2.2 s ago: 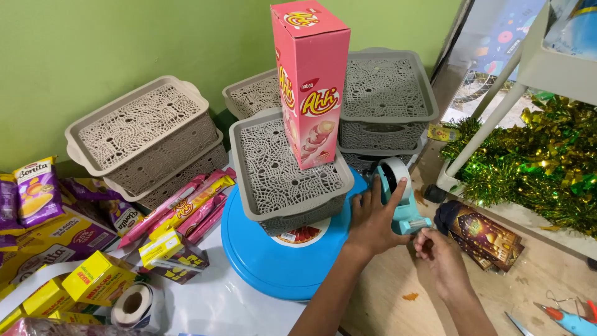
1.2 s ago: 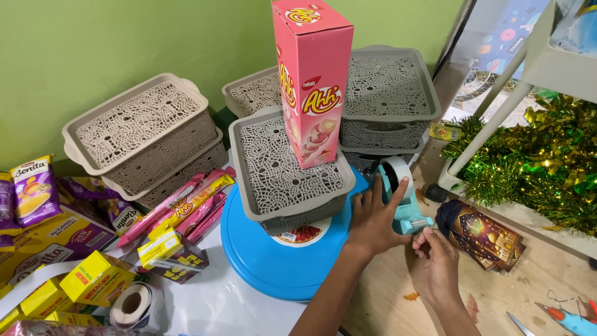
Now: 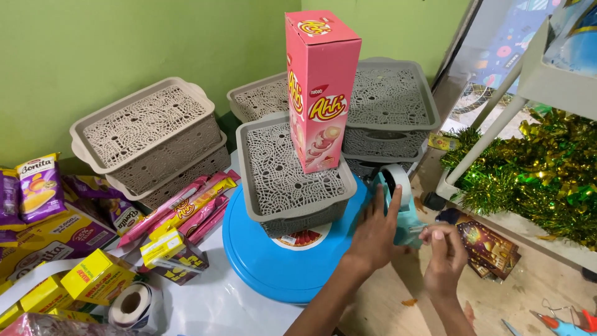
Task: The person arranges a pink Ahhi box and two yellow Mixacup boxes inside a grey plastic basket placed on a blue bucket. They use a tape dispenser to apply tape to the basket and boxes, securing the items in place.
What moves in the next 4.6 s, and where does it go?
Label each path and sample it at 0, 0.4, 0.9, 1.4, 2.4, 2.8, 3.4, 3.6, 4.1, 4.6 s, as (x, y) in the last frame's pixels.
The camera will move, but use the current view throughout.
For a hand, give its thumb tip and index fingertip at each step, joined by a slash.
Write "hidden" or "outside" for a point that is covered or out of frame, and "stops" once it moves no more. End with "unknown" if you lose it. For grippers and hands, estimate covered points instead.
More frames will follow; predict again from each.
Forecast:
pink Ahh snack box: (320, 95) (320, 95) (320, 95) (320, 95) (323, 96) (329, 95) (327, 93) (327, 93) (290, 113) (304, 110)
grey lidded plastic basket: (295, 175) (295, 175) (295, 175) (295, 175) (294, 174) (293, 170) (289, 167) (290, 168) (274, 177) (290, 169)
round blue bucket with lid: (291, 248) (291, 248) (291, 248) (291, 248) (300, 239) (300, 238) stops
strip of clear tape: (417, 231) (362, 199) (363, 175) (352, 182) (376, 171) (371, 171) (360, 172) (362, 172) (370, 168) (339, 184)
left hand: (411, 248)/(397, 186) (351, 202)/(358, 189) (342, 194)/(343, 195) (357, 206)/(335, 166) (338, 310)/(359, 273) (308, 277)/(300, 256) (288, 261)/(280, 252) (308, 233)/(303, 198) (249, 203)/(231, 190) (223, 187)/(203, 169)
right hand: (436, 232)/(425, 238) (379, 208)/(364, 206) (373, 188)/(370, 159) (358, 185)/(358, 169) (385, 167)/(380, 156) (379, 170)/(379, 157) (367, 178)/(368, 160) (369, 176)/(369, 160) (379, 168)/(383, 158) (344, 187)/(355, 177)

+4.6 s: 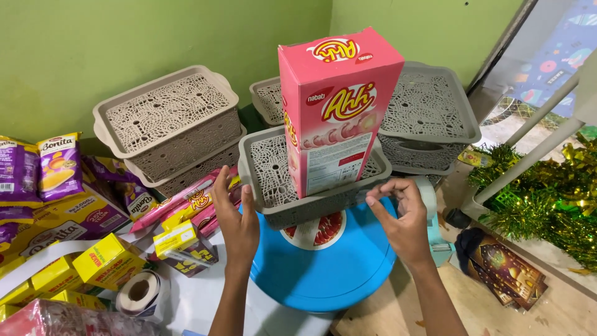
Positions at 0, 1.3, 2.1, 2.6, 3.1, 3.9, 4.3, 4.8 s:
strip of clear tape: (364, 195) (349, 203) (333, 190) (338, 195) (330, 197) (320, 193) stops
left hand: (245, 188)/(225, 167) (275, 198)/(271, 198) (276, 193)/(262, 186) (316, 258)/(236, 155) (253, 197)/(271, 212) (312, 202)/(279, 162) (312, 198)/(275, 164) (317, 190)/(284, 174)
right hand: (370, 199)/(382, 190) (358, 206)/(365, 199) (341, 190)/(359, 200) (344, 196)/(362, 200) (337, 197)/(354, 202) (329, 190)/(343, 202) (328, 189)/(341, 201) (327, 187)/(337, 198)

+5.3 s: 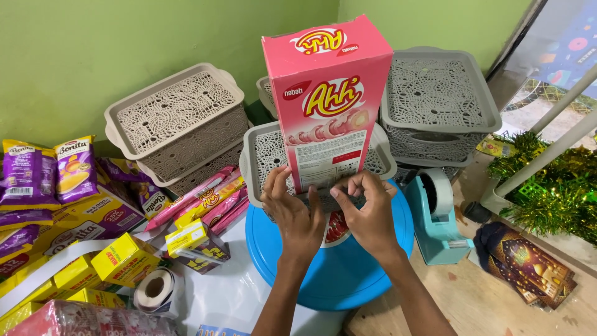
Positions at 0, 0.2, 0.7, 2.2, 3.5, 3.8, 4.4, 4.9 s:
left hand: (307, 188)/(291, 170) (308, 187)/(292, 172) (315, 186)/(289, 169) (323, 186)/(288, 168) (324, 196)/(286, 172) (317, 199)/(288, 172) stops
right hand: (339, 186)/(351, 197) (334, 189)/(350, 200) (337, 187)/(352, 197) (339, 194)/(333, 194) (337, 191)/(328, 194) (329, 189)/(329, 196) (329, 195)/(325, 193) (330, 207)/(326, 191)

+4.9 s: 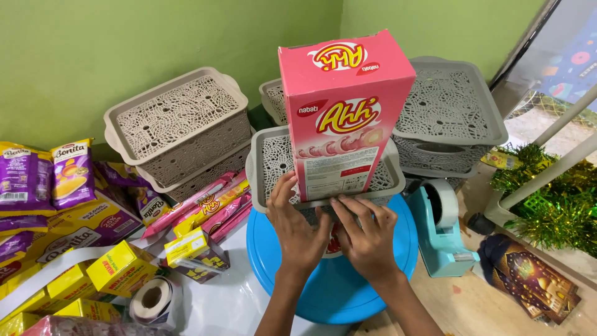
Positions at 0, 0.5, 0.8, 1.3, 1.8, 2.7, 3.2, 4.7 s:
left hand: (321, 209)/(297, 181) (319, 208)/(295, 177) (319, 205)/(294, 177) (318, 200)/(295, 177) (316, 201)/(290, 175) (382, 254)/(385, 244) (452, 271)/(444, 249) (464, 268)/(455, 210)
right hand: (335, 218)/(332, 203) (346, 217)/(332, 195) (344, 219)/(331, 197) (346, 221)/(339, 196) (344, 223)/(338, 196) (459, 210)/(473, 189) (463, 247)/(466, 224) (475, 273)/(470, 269)

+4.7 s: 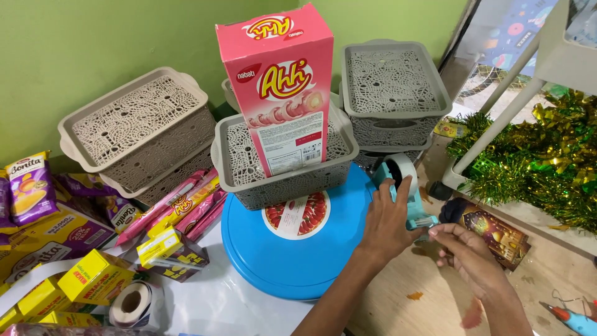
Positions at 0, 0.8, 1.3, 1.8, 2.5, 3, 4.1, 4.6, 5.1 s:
strip of clear tape: (426, 227) (429, 225) (428, 227) (425, 228) (379, 221) (322, 189) (316, 183) (317, 182) (351, 181)
left hand: (422, 230)/(409, 179) (422, 230)/(415, 180) (423, 229)/(414, 180) (424, 230)/(413, 181) (376, 222)/(375, 223) (314, 194)/(316, 188) (291, 183)/(292, 175) (289, 181)/(297, 176) (328, 256)/(339, 238)
right hand: (434, 235)/(431, 232) (432, 230)/(428, 238) (432, 233)/(428, 242) (430, 233)/(429, 243) (383, 226)/(383, 234) (331, 190)/(328, 196) (337, 195)/(333, 202) (338, 192)/(333, 200) (358, 176)/(349, 185)

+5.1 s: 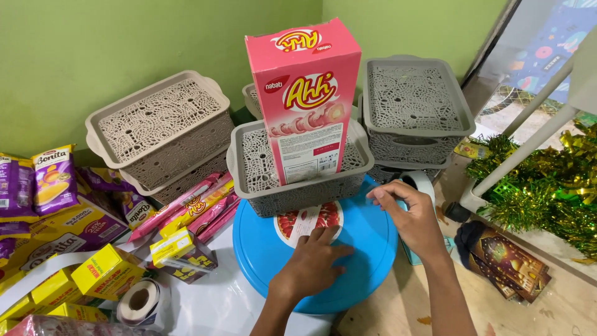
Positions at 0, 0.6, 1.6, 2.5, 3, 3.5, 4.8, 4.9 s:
pink Ahh snack box: (305, 104) (301, 104) (273, 120) (276, 114) (280, 106) stops
grey lidded plastic basket: (300, 166) (301, 166) (301, 172) (326, 174) (333, 170) stops
strip of clear tape: (370, 196) (383, 182) (336, 198) (322, 209) (318, 212) (320, 212) (304, 182) (302, 183)
left hand: (341, 271)/(353, 252) (341, 217)/(330, 185) (320, 232)/(313, 200) (289, 201)/(282, 188) (283, 192)/(283, 181) (279, 191)/(277, 172) (274, 184)/(283, 181) (281, 186)/(289, 178)
right hand: (378, 192)/(368, 199) (391, 183)/(386, 181) (336, 220)/(340, 193) (318, 227)/(319, 198) (319, 230)/(315, 201) (321, 229)/(317, 201) (327, 194)/(317, 185) (323, 197)/(313, 187)

